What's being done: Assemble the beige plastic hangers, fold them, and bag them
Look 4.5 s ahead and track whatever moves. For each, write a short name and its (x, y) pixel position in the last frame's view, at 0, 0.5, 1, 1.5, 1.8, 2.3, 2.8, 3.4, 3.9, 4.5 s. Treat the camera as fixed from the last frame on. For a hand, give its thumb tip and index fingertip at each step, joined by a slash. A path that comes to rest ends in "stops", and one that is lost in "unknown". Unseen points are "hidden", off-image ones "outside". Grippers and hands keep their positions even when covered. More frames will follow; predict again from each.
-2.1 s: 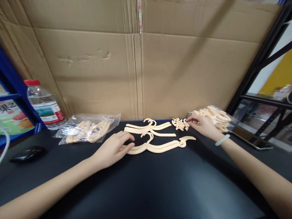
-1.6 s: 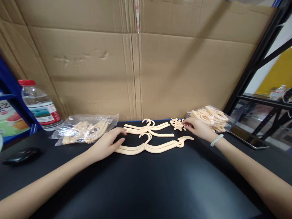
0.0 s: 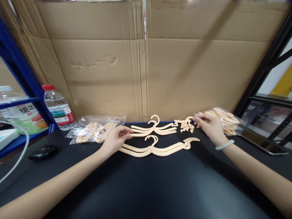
beige plastic hanger: (154, 128) (152, 119) (155, 125) (155, 125) (155, 125) (155, 126) (157, 127) (156, 127) (153, 122) (151, 162)
curved beige hanger end piece: (190, 119) (183, 120) (187, 124) (182, 117) (194, 119) (189, 123) (188, 122) (190, 120) (193, 116) (189, 140)
left hand: (133, 134)/(132, 133) (130, 134)/(131, 130) (131, 138)/(131, 136) (132, 138)/(129, 139) (132, 138)/(128, 139) (131, 139)/(128, 140) (131, 139)/(129, 140) (131, 139)/(128, 140) (131, 137)/(127, 138) (125, 149)/(127, 147)
right hand: (194, 117)/(193, 118) (191, 122)/(192, 122) (187, 123)/(193, 125) (184, 126)/(187, 128) (186, 126)/(188, 127) (186, 131)/(189, 132) (185, 134)/(189, 133) (183, 134)/(188, 132) (185, 125)/(183, 122) (192, 139)/(193, 138)

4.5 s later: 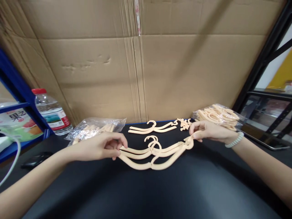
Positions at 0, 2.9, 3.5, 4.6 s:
beige plastic hanger: (151, 165) (154, 146) stops
curved beige hanger end piece: (190, 139) (190, 139) (198, 145) (198, 145)
left hand: (124, 153)/(126, 150) (127, 150)/(130, 150) (132, 158)/(137, 147) (133, 151)/(141, 148)
right hand: (193, 139)/(194, 137) (190, 138)/(189, 137) (192, 131)/(189, 132) (195, 125)/(192, 126)

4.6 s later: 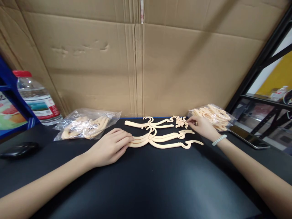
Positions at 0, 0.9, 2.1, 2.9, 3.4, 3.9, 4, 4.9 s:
beige plastic hanger: (149, 125) (149, 125) (151, 125) (146, 122) (146, 126) (147, 130) stops
curved beige hanger end piece: hidden (184, 120) (188, 115) (198, 105) (187, 121) (187, 120) (187, 120) (183, 124)
left hand: (127, 145)/(135, 143) (129, 135)/(133, 134) (139, 128)/(139, 129) (134, 132)/(134, 129) (133, 138)/(136, 134) (135, 139)/(138, 135) stops
right hand: (189, 123)/(187, 124) (183, 120)/(179, 122) (193, 108)/(190, 110) (185, 118)/(184, 114) (176, 130)/(177, 129) (179, 130)/(180, 133) (179, 131)/(181, 133) (177, 134)/(180, 136)

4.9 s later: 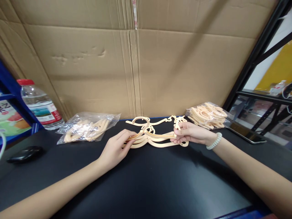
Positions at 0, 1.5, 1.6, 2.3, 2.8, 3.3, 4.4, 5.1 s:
beige plastic hanger: (145, 131) (147, 131) (148, 134) (149, 140) stops
curved beige hanger end piece: (179, 122) (187, 117) (188, 118) (188, 141) (185, 136) stops
left hand: (133, 140)/(137, 137) (133, 141)/(137, 138) (133, 144)/(136, 142) (135, 153)/(135, 157) (134, 147)/(137, 146) (136, 148)/(136, 148) (134, 146)/(137, 143) (134, 145)/(137, 142)
right hand: (173, 132)/(177, 134) (183, 120)/(182, 121) (184, 121)/(184, 123) (192, 146)/(193, 145) (185, 138)/(188, 138) (184, 134)/(186, 133) (187, 116)/(188, 118) (187, 121)/(185, 120)

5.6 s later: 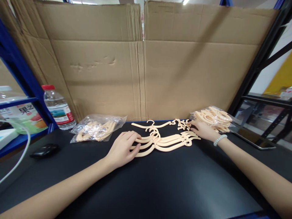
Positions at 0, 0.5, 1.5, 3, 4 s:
beige plastic hanger: (152, 126) (152, 126) (154, 115) (150, 130) (150, 132)
curved beige hanger end piece: (189, 125) (188, 125) (191, 121) (184, 114) (188, 122)
left hand: (139, 143)/(141, 141) (135, 132)/(138, 129) (142, 117)/(142, 118) (140, 143)/(139, 143) (141, 143)/(140, 142)
right hand: (191, 127)/(186, 126) (191, 128)/(184, 127) (189, 123)/(189, 122) (183, 124)/(185, 124) (183, 134)/(184, 134)

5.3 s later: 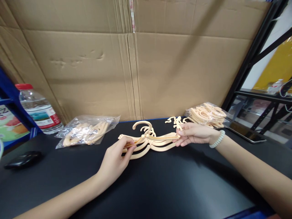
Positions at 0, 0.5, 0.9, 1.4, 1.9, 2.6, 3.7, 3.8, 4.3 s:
beige plastic hanger: (151, 147) (151, 147) (151, 147) (151, 147) (151, 147) (151, 147) (150, 137) stops
beige plastic hanger: (151, 143) (151, 143) (151, 143) (151, 143) (151, 143) (151, 143) (150, 132) stops
beige plastic hanger: (146, 136) (145, 135) (142, 130) (137, 125) (150, 141) (150, 146) (150, 135) stops
beige plastic hanger: (150, 141) (150, 141) (150, 141) (150, 141) (150, 141) (150, 141) (149, 131) stops
beige plastic hanger: (150, 138) (150, 138) (150, 138) (150, 138) (150, 138) (150, 138) (149, 128) stops
curved beige hanger end piece: (195, 141) (195, 141) (195, 141) (195, 141) (195, 141) (195, 141) (186, 134) stops
curved beige hanger end piece: (191, 137) (191, 137) (191, 137) (191, 137) (191, 137) (191, 137) (184, 131) stops
curved beige hanger end piece: (179, 124) (177, 122) (179, 119) (185, 117) (188, 132) (190, 141) (183, 132) stops
left hand: (134, 146)/(133, 148) (133, 145)/(133, 146) (133, 144)/(132, 145) (130, 142)/(128, 141) (136, 154)/(136, 157) (137, 158)/(140, 155) (147, 150)/(143, 133) (147, 149)/(142, 132) (145, 150)/(142, 132)
right hand: (177, 134)/(179, 136) (171, 134)/(176, 133) (169, 132)/(176, 133) (177, 120)/(174, 122) (187, 136)/(187, 136) (183, 132)/(181, 132) (157, 141)/(160, 126) stops

